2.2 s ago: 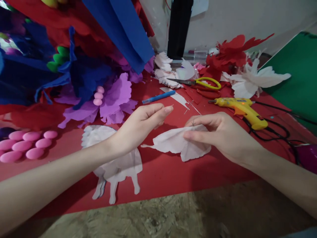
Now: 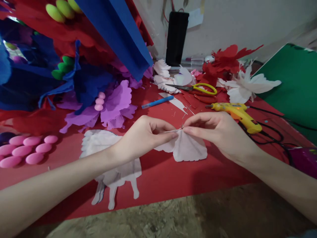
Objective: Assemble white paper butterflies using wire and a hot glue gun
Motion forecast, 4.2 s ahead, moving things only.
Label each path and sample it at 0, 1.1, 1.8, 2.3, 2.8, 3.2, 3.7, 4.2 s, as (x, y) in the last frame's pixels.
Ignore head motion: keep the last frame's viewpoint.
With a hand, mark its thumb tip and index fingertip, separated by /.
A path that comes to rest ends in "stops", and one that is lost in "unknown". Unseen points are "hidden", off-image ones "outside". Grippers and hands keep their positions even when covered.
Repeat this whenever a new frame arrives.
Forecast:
white paper butterfly wing: (184, 145) (179, 155) (181, 150) (185, 143) (191, 134) (200, 112) (198, 112) (183, 119)
left hand: (181, 136)/(177, 143) (181, 145)/(182, 150) (181, 141)/(176, 151) (177, 136)/(154, 143) (176, 138)/(180, 143) (176, 145)/(184, 142) (181, 149)/(180, 149) (166, 103)/(167, 111)
right hand: (182, 130)/(182, 132) (179, 138)/(179, 140) (178, 135)/(179, 137) (180, 131)/(182, 131) (189, 122)/(192, 124) (205, 102)/(207, 103) (205, 101)/(207, 101) (192, 118)/(189, 121)

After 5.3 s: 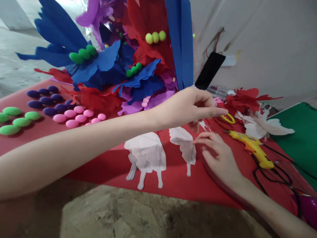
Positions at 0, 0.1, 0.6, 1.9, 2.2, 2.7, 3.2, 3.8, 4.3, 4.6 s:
white paper butterfly wing: (184, 143) (183, 141) (183, 141) (183, 141) (190, 144) (192, 155) (193, 156) (195, 156) (197, 159) (194, 155)
white paper butterfly wing: (150, 151) (150, 151) (149, 153) (235, 145) (251, 145) (219, 153) (213, 153) (214, 153) (215, 151) (213, 152)
left hand: (225, 114)/(206, 121) (220, 116)/(210, 121) (213, 120)/(206, 122) (206, 147)/(198, 150) (194, 159)/(196, 152) (196, 176)/(201, 165) (197, 183)/(200, 164) (199, 182)/(202, 163) (199, 162)/(197, 152) (200, 163)/(193, 160)
right hand: (203, 149)/(190, 146) (186, 148)/(179, 146) (158, 147)/(160, 143) (237, 135)/(237, 134) (249, 136)/(252, 133) (222, 152)/(211, 144) (209, 166)/(199, 149) (212, 169)/(201, 149) (211, 173)/(199, 159) (215, 167)/(200, 159)

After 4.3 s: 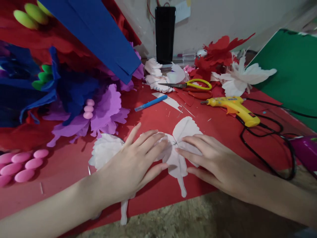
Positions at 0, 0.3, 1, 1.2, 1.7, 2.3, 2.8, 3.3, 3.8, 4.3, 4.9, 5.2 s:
white paper butterfly wing: (171, 156) (167, 153) (179, 172) stops
white paper butterfly wing: (189, 138) (186, 140) (170, 132) (170, 133) (168, 135) stops
left hand: (168, 163)/(170, 146) (169, 165)/(168, 157) (167, 166)/(170, 145) (167, 164)/(170, 147) (167, 164)/(170, 150) (167, 163)/(169, 150) (171, 176)/(181, 158) (173, 182)/(182, 161) (172, 184)/(185, 162) (177, 188)/(187, 160) (171, 188)/(184, 161) (171, 188)/(185, 160)
right hand: (187, 167)/(175, 153) (190, 159)/(178, 151) (188, 145)/(174, 142) stops

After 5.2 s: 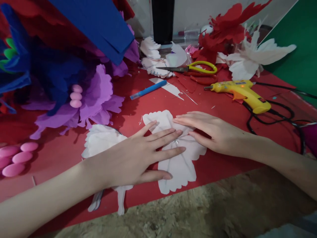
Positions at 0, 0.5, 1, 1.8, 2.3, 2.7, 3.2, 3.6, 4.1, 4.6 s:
yellow hot glue gun: (241, 91) (241, 91) (241, 91) (241, 91) (241, 91) (241, 91) (241, 91) (241, 91) (238, 90) (238, 85)
right hand: (189, 132)/(175, 123) (190, 151)/(181, 147) (186, 151)/(182, 148) (187, 150)/(179, 146) (182, 152)/(181, 152) (181, 153)/(175, 149) (181, 153)/(173, 150) (205, 131)/(191, 126) (241, 100)/(241, 85) (245, 100)/(243, 87)

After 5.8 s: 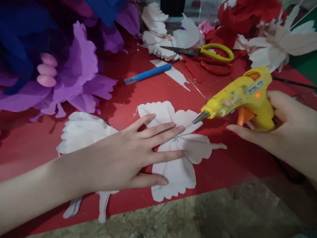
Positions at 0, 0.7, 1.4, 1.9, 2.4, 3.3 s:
yellow hot glue gun: (245, 96) (239, 107) (237, 105) (243, 103) (243, 106) hidden
right hand: (226, 128)/(249, 114) (226, 129)/(256, 127) (225, 128)/(262, 129) (230, 127)/(269, 132) (229, 129)/(268, 131) unknown

